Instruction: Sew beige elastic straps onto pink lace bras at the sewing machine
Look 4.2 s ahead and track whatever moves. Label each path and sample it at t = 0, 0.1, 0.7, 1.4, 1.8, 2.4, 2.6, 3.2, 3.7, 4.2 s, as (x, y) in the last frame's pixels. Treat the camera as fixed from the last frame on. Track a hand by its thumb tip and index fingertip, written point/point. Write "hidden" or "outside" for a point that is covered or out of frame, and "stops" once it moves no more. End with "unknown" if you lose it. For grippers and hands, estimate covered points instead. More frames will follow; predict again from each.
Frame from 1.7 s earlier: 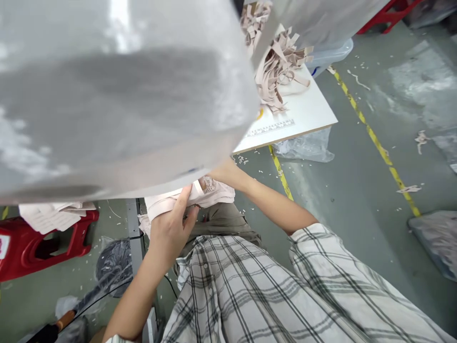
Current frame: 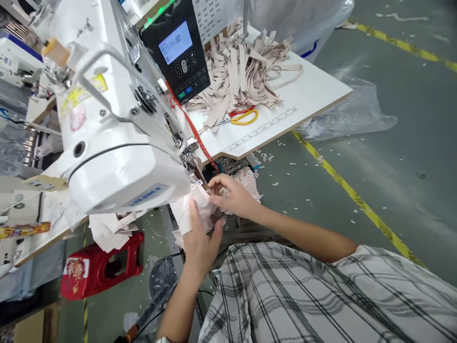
pink lace bra: (204, 205) (213, 206) (231, 203) (220, 212) (230, 207) (231, 201) (225, 205) (228, 252) (262, 226) (246, 227)
left hand: (219, 223)/(194, 201) (237, 231)/(213, 209) (224, 233)/(218, 215) (218, 237)/(223, 246) unknown
right hand: (209, 198)/(209, 187) (218, 202)/(216, 197) (236, 207)/(234, 211) (233, 230)/(231, 231) (229, 213)/(228, 214) (295, 168)/(299, 165) (260, 194)/(257, 187) (232, 266)/(247, 258) (243, 148)/(247, 146) (234, 87)/(242, 91)

